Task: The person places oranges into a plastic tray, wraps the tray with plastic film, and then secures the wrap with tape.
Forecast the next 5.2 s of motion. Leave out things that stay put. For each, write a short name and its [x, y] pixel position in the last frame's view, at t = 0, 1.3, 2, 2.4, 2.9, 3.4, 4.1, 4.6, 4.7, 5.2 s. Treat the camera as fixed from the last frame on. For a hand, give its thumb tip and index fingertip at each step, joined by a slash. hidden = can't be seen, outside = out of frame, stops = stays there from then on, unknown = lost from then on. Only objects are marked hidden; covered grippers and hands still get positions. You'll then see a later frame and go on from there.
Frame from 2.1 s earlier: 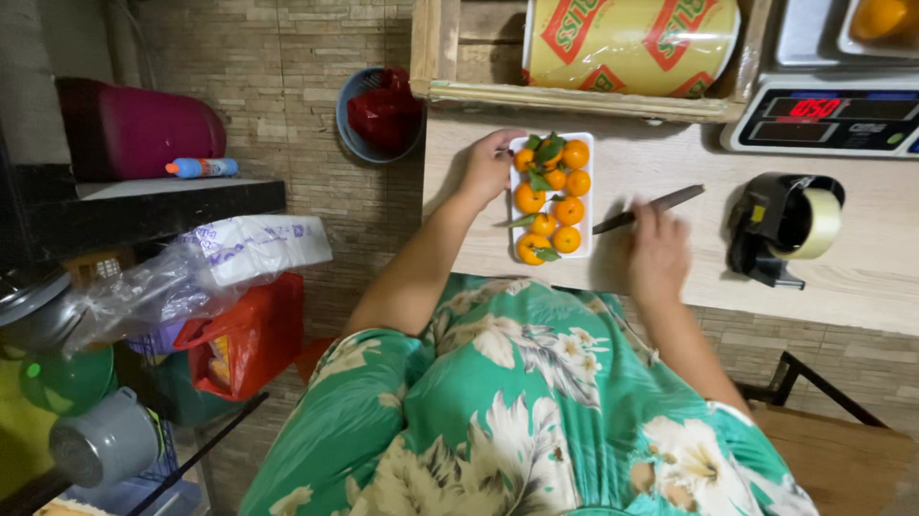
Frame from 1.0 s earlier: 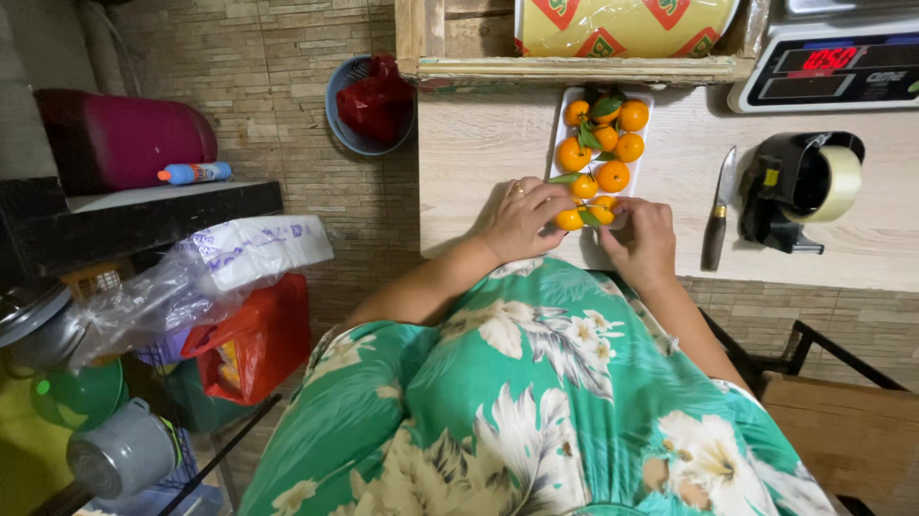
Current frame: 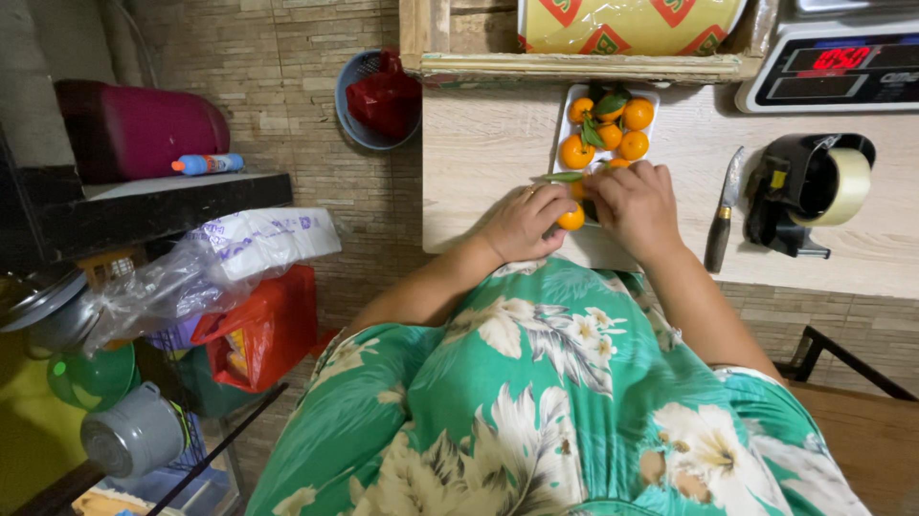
left hand: [562, 229]/[577, 204] [567, 221]/[573, 197] [570, 225]/[582, 193] [565, 224]/[575, 198] [556, 195]/[555, 167] [569, 167]/[571, 137] [577, 129]/[577, 98] [565, 135]/[586, 120] [566, 132]/[587, 117] [539, 150]/[549, 123]
right hand: [589, 191]/[590, 186] [582, 184]/[598, 172] [618, 192]/[619, 167] [617, 193]/[622, 157] [637, 177]/[636, 163] [588, 169]/[593, 167] [659, 141]/[658, 130] [649, 149]/[650, 139] [648, 150]/[651, 140] [663, 154]/[657, 145]

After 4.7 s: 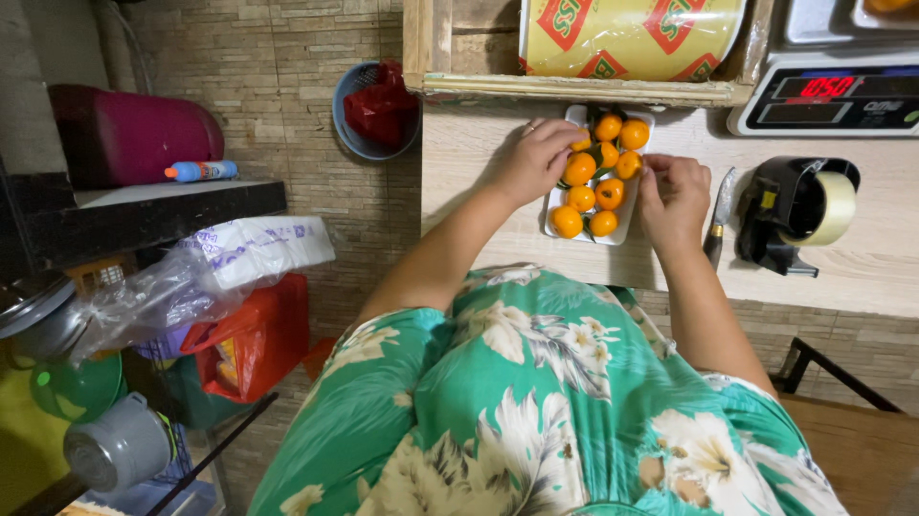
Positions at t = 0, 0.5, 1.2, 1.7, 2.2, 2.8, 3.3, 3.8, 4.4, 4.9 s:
yellow roll of plastic film: [630, 34] [630, 34] [630, 34] [630, 34] [630, 34] [630, 34] [630, 34] [634, 23] [633, 13] [635, 37]
sheet of clear plastic film: hidden hidden hidden hidden hidden hidden hidden hidden [625, 28] [642, 83]
left hand: [565, 152]/[586, 138] [538, 168]/[548, 142] [546, 197]/[557, 169] [548, 197]/[556, 171] [545, 200]/[554, 171] [537, 211]/[535, 176] [440, 261]/[465, 244] [607, 85]/[579, 38] [572, 43]/[580, 41] [559, 93]/[568, 87]
right hand: [645, 171]/[648, 161] [659, 174]/[653, 165] [611, 205]/[629, 194] [617, 207]/[636, 182] [642, 202]/[644, 190] [645, 229]/[655, 216] [683, 271]/[682, 259] [671, 69]/[674, 46] outside [732, 77]/[727, 80]

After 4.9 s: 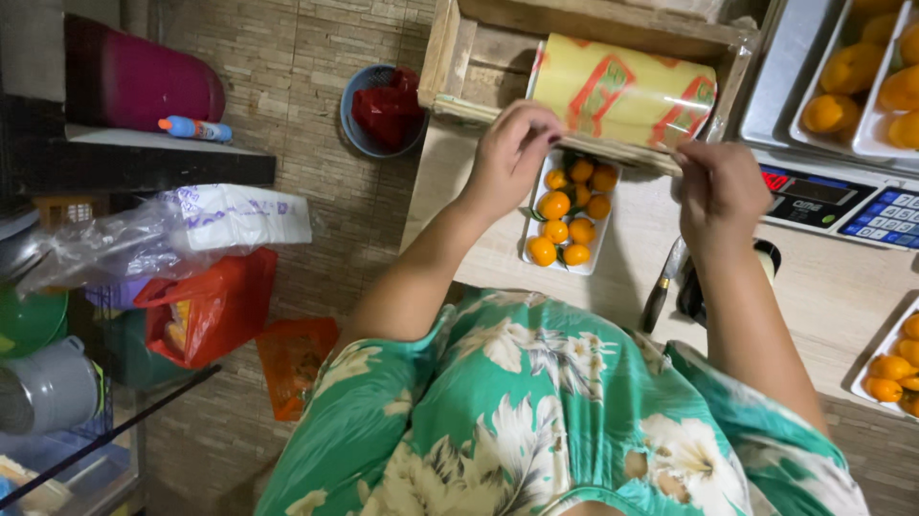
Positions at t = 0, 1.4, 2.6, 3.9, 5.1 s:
white tray of oranges: [570, 209] [570, 209] [570, 209] [583, 217] outside
sheet of clear plastic film: [617, 140] [564, 262] [575, 207] [591, 199] outside
left hand: [550, 133]/[559, 130] [523, 286]/[522, 260] [522, 238]/[509, 230] [512, 204]/[529, 200] outside
right hand: [688, 152]/[683, 153] [581, 296]/[598, 281] [606, 245]/[624, 234] [643, 228]/[610, 207] outside

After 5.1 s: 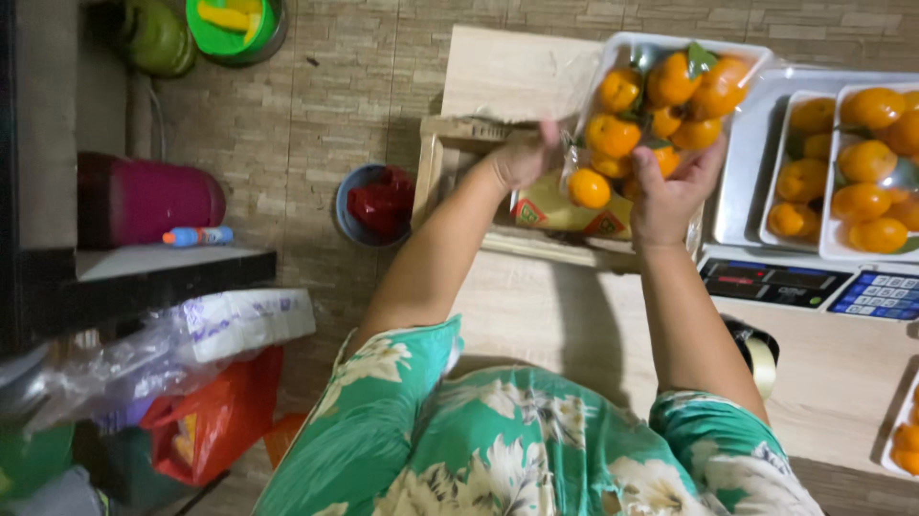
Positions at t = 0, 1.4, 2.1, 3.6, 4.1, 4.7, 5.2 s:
white tray of oranges: [661, 122] [633, 92] [646, 99] [639, 351] [624, 464] outside outside
small knife with dark handle: hidden [639, 324] [600, 205] [638, 440] stops
sheet of clear plastic film: [653, 122] [632, 101] [645, 104] [650, 402] [628, 485] outside outside
left hand: [544, 120]/[608, 120] [613, 152]/[626, 104] [614, 177]/[623, 150] [612, 501]/[653, 421] outside/[585, 462] outside outside
right hand: [643, 147]/[708, 110] [632, 351]/[651, 333] [607, 218]/[609, 197] [559, 429]/[576, 335] outside/[709, 478] outside/[716, 490] outside

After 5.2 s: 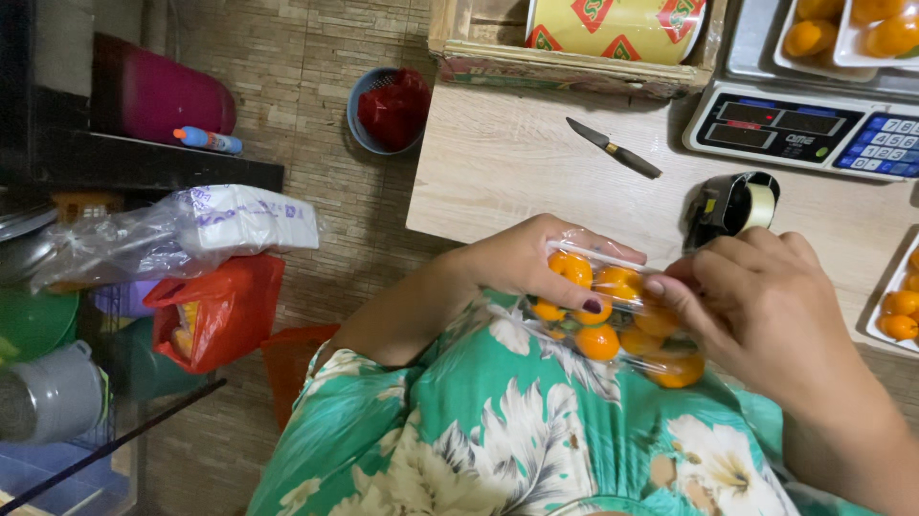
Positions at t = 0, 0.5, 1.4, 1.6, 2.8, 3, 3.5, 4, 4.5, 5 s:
white tray of oranges: [620, 312] [610, 310] [627, 319] [626, 307] [646, 228] [651, 273] [644, 294] [648, 293] [656, 298] [628, 289]
sheet of clear plastic film: [620, 308] [610, 304] [627, 314] [626, 307] [646, 228] [651, 273] [637, 288] [645, 279] [651, 279] [616, 278]
left hand: [598, 313]/[640, 263] [588, 316]/[627, 263] [593, 315]/[612, 263] [592, 282]/[572, 157] [538, 176]/[591, 115] [596, 249]/[629, 169] [604, 325]/[629, 259] [598, 337]/[643, 251] [604, 337]/[649, 257] [583, 321]/[620, 266]
right hand: [653, 289]/[673, 284] [610, 290]/[616, 275] [607, 232]/[603, 235] [593, 246]/[584, 237] [714, 205]/[669, 193] [690, 252]/[641, 225] [632, 274]/[618, 241] [682, 178]/[678, 181] [674, 118]/[680, 132] [623, 274]/[621, 263]

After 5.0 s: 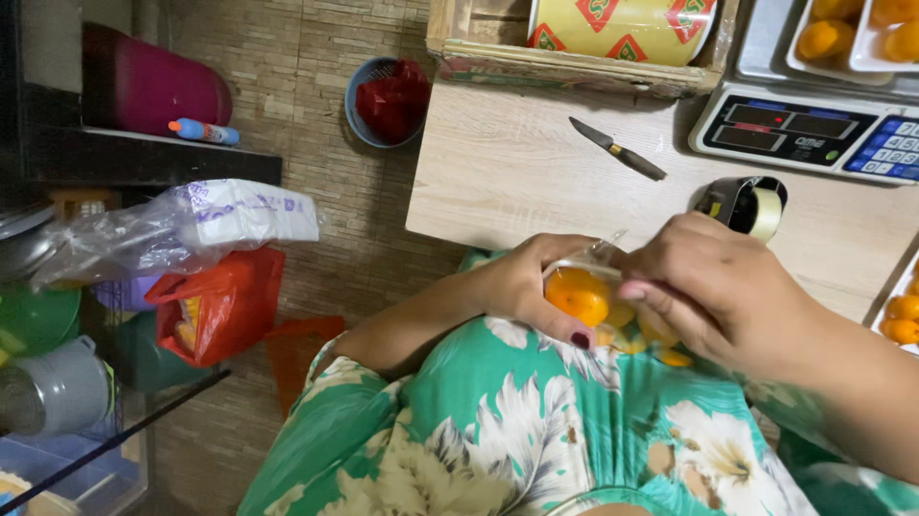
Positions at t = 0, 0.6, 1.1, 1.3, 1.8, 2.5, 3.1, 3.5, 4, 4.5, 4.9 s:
white tray of oranges: [632, 308] [665, 320] [665, 306] [652, 295] [634, 267] [683, 268] [700, 272] [708, 277] [719, 284] [729, 292] [702, 292]
sheet of clear plastic film: [620, 298] [651, 303] [665, 306] [652, 295] [634, 267] [683, 268] [700, 272] [708, 277] [719, 284] [729, 292] [702, 292]
strip of clear tape: hidden hidden hidden hidden hidden [734, 257] [733, 262] [726, 270] [753, 306] [724, 325] [703, 321]
left hand: [586, 341]/[624, 283] [596, 359]/[654, 298] [611, 318]/[575, 161] [607, 294]/[632, 222] [562, 224]/[577, 216] [717, 202]/[735, 210] [740, 193]/[738, 206] [750, 200]/[747, 213] [771, 211]/[765, 222] [787, 221]/[775, 231] [761, 223]/[756, 230]
right hand: [627, 297]/[626, 283] [619, 215]/[616, 206] [588, 237]/[582, 242] [603, 266]/[565, 235] [751, 277]/[695, 227] [734, 256]/[738, 256] [735, 273]/[743, 288] [719, 274]/[725, 281] [754, 307]/[761, 297] [701, 393]/[758, 265] [682, 384]/[729, 261]

